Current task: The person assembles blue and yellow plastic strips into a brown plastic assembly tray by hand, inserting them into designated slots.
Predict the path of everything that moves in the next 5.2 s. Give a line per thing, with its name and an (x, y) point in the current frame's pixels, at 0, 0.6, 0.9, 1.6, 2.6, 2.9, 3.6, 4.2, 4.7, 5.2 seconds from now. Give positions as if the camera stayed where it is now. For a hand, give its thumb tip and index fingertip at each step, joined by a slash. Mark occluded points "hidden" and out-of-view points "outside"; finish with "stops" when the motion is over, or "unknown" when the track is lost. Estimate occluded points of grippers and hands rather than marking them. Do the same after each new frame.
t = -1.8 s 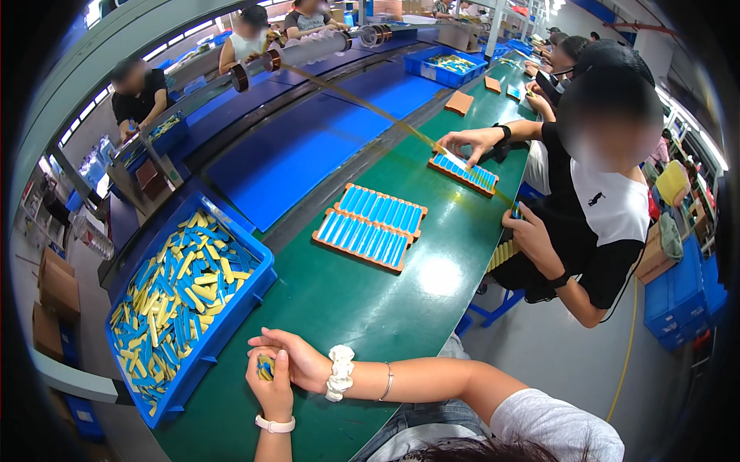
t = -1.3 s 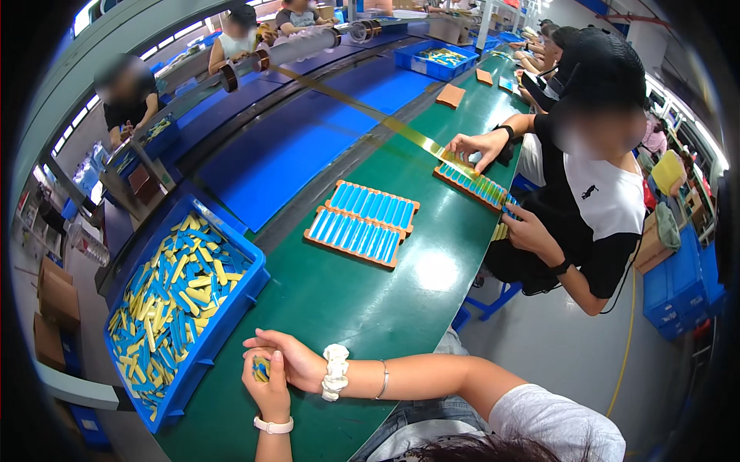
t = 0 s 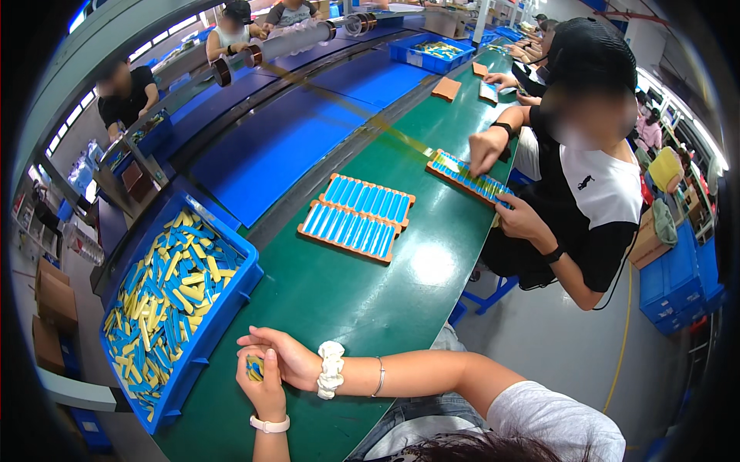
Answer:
bunch of blue and yellow strips: (254, 368) (254, 368) (256, 367) (256, 365) (245, 361) (277, 377) (345, 390) (351, 392) (354, 403) (374, 413)
brown slotted tray: (467, 180) (467, 180) (467, 180) (467, 180) (374, 208) (338, 371) (347, 369) stops
blue and yellow plastic strip: hidden hidden hidden hidden hidden hidden hidden (367, 376) (373, 384) (398, 402)
left hand: (267, 350)/(264, 358) (268, 350)/(265, 359) (267, 350)/(264, 358) (270, 348)/(267, 356) (234, 344)/(238, 336) (275, 369)/(269, 335) (361, 390)/(337, 356) (369, 386)/(361, 372) (350, 381)/(358, 371) (394, 412)/(400, 401)
right hand: (253, 328)/(239, 344) (253, 329)/(240, 345) (253, 329)/(240, 345) (249, 329)/(241, 340) (395, 237)/(393, 179) (373, 384)/(340, 334) (347, 382)/(343, 379) (377, 364)/(374, 360) (396, 390)/(396, 383) (405, 392)/(400, 385)

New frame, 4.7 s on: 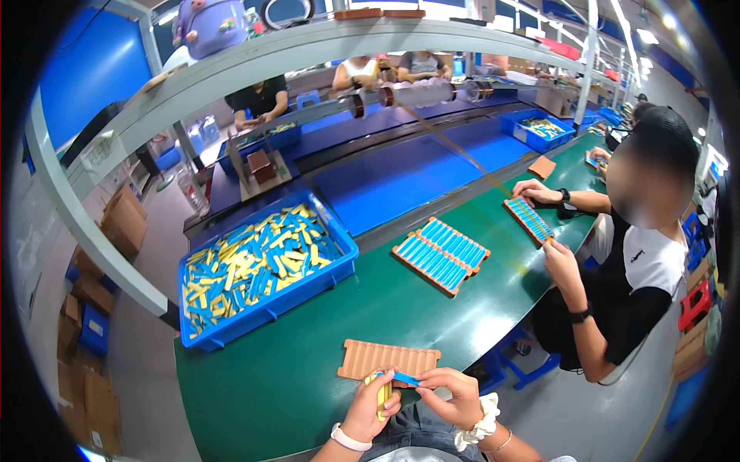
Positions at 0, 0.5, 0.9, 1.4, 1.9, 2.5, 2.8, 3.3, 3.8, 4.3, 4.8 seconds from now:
bunch of blue and yellow strips: (380, 394) (392, 407) (392, 396) (381, 392) (388, 392) (367, 387) (369, 385) (373, 389) (384, 391) (390, 399) (372, 385)
blue and yellow plastic strip: (405, 379) (417, 400) (417, 376) (445, 360) (426, 358) stops
blue and yellow plastic strip: hidden hidden hidden (403, 367) (411, 366) (415, 345) (409, 353) stops
blue and yellow plastic strip: hidden hidden hidden hidden hidden (393, 373) (397, 371) (424, 356) (412, 366) (406, 363) (406, 363)
left hand: (387, 373)/(397, 369) (409, 410)/(418, 407) (415, 394)/(407, 395) (406, 390)/(399, 391) (418, 392)/(407, 399) (387, 381)/(382, 389) (393, 379)/(385, 389) (390, 375)/(395, 383) (393, 382)/(399, 371) (411, 398)/(412, 381) (391, 386)/(392, 379)
right hand: (420, 390)/(424, 382) (427, 394)/(425, 387) (419, 374)/(420, 369) (450, 355)/(450, 349) (431, 375)/(425, 360) (424, 378)/(429, 369) (425, 391)/(427, 372) (433, 370)/(436, 361) (422, 399)/(416, 380) (414, 388)/(414, 386) (412, 394)/(418, 392)

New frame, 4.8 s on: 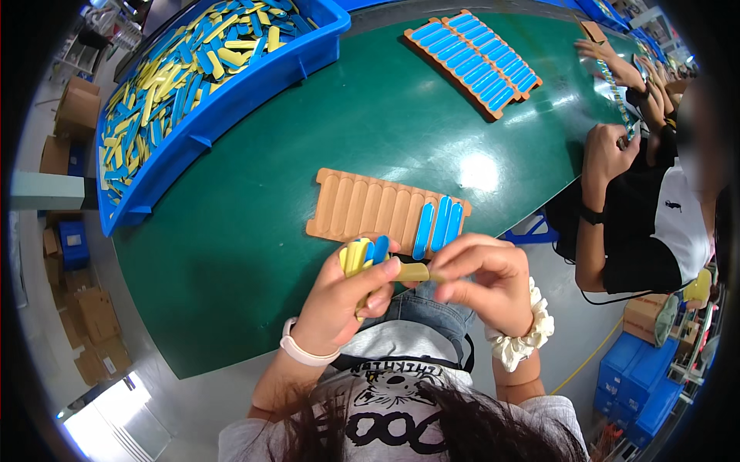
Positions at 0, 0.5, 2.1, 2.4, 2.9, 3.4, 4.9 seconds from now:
bunch of blue and yellow strips: (363, 258) (320, 247) (325, 244) (340, 256) (327, 253) (326, 260) (312, 251)
blue and yellow plastic strip: (416, 273) (417, 218) hidden hidden hidden hidden hidden
blue and yellow plastic strip: hidden hidden hidden hidden hidden (357, 248) (384, 203)
left hand: (395, 263)/(395, 245) (357, 247)/(342, 225) (346, 242)/(333, 200) (370, 256)/(345, 196) (350, 249)/(345, 211) (357, 258)/(360, 251) (335, 241)/(345, 238)
right hand: (432, 287)/(441, 282) (414, 258)/(421, 241) (398, 261)/(410, 231) (398, 268)/(406, 238) (423, 184)/(423, 184) (392, 213)/(388, 184) (392, 239)/(384, 227)

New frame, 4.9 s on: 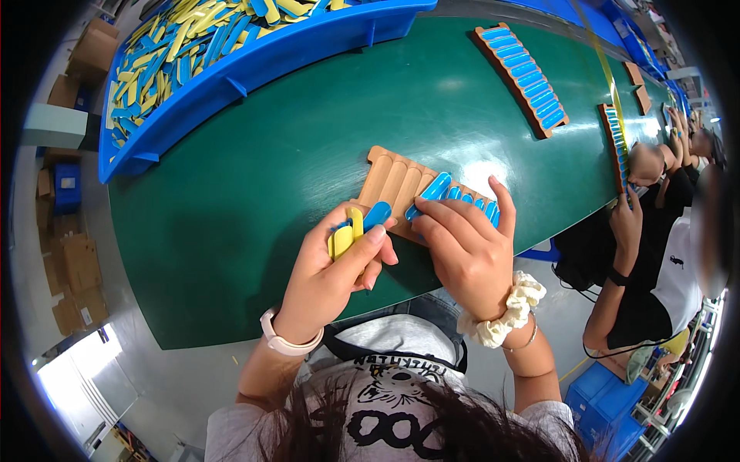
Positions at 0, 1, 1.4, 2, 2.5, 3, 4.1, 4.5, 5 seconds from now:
bunch of blue and yellow strips: (349, 234) (342, 233) (338, 234) (335, 237) (333, 247) (310, 236) (323, 246) (308, 236) (308, 237)
blue and yellow plastic strip: (375, 218) (445, 176) (405, 193) (406, 184) hidden hidden hidden hidden hidden
blue and yellow plastic strip: hidden hidden (336, 199) (344, 204) (382, 219) (394, 181) hidden hidden hidden
left hand: (380, 228)/(387, 226) (368, 219)/(387, 204) (358, 223)/(369, 208) (364, 232)/(368, 225) (384, 253)/(374, 245) (328, 236)/(331, 186) (328, 271)/(352, 242) (316, 259)/(330, 225) (316, 252)/(329, 219)
right hand: (430, 234)/(426, 221) (452, 211)/(455, 194) (405, 235)/(409, 215) (435, 190)/(446, 148) (412, 198)/(404, 155) (392, 225)/(397, 188) (403, 210)/(398, 191) (389, 227)/(385, 198) (431, 213)/(436, 189)

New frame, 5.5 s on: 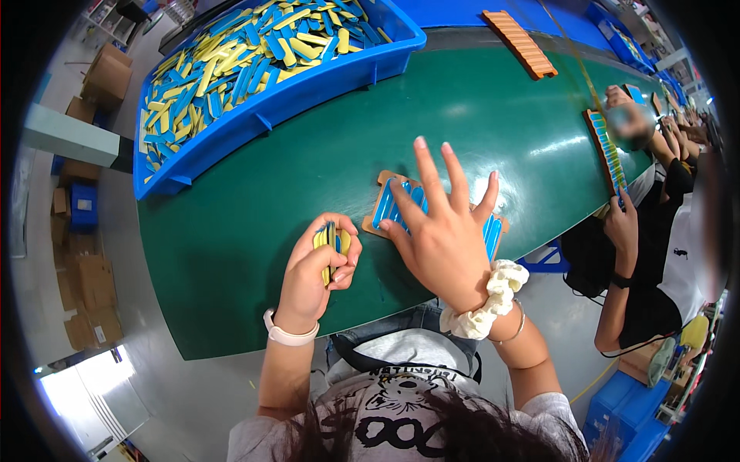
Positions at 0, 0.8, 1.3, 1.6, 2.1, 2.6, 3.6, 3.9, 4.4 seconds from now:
brown slotted tray: (435, 217) (436, 224) (436, 222) (498, 151) (513, 145) stops
brown slotted tray: (605, 151) (605, 151) (605, 151) (605, 151) (585, 130) (568, 80) (534, 138) (453, 252) (475, 193)
orange-brown slotted tray: (520, 44) (520, 44) (520, 44) (520, 44) (520, 44) (520, 44) (492, 108) (413, 229) (420, 241)
left hand: (339, 260)/(348, 231) (334, 254)/(340, 224) (328, 251)/(334, 221) (325, 241)/(331, 218) (327, 238)/(331, 217) (327, 240)/(333, 219) (344, 229)/(347, 215) (333, 232)/(339, 228) (366, 248)/(360, 218)
right hand: (393, 224)/(401, 185) (465, 227)/(475, 196) (450, 267)/(474, 193) (495, 201)/(536, 147) (569, 153)/(595, 138) (561, 90)/(580, 75) (532, 184)/(559, 121) (462, 289)/(487, 222) (467, 240)/(499, 176)

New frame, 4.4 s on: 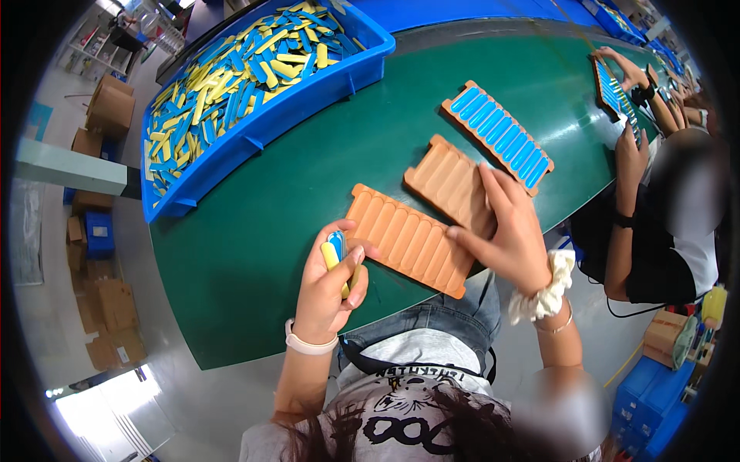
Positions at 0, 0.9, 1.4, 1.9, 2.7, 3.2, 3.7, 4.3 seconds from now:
bunch of blue and yellow strips: (336, 256) (428, 271) (433, 272) (429, 266) (423, 270) (425, 275) (428, 273) (434, 271)
blue and yellow plastic strip: hidden (495, 242) (505, 221) stops
blue and yellow plastic strip: hidden hidden (453, 264) (509, 237) (508, 208) (497, 211) stops
blue and yellow plastic strip: hidden hidden hidden hidden (433, 263) (441, 268) (445, 267) (449, 267)
left hand: (358, 251)/(351, 224) (452, 263)/(457, 256) (442, 266)/(449, 253) (440, 261)/(449, 266) (436, 272)/(439, 277) (438, 277)/(438, 279) (442, 278)/(439, 276) (447, 275)/(440, 281)
right hand: (458, 236)/(483, 169) (501, 248)/(507, 237) (489, 259)/(498, 243) (506, 246)/(509, 235) (520, 205)/(518, 205) (507, 201)/(509, 192) (505, 200)/(510, 186) (532, 159)/(538, 149)

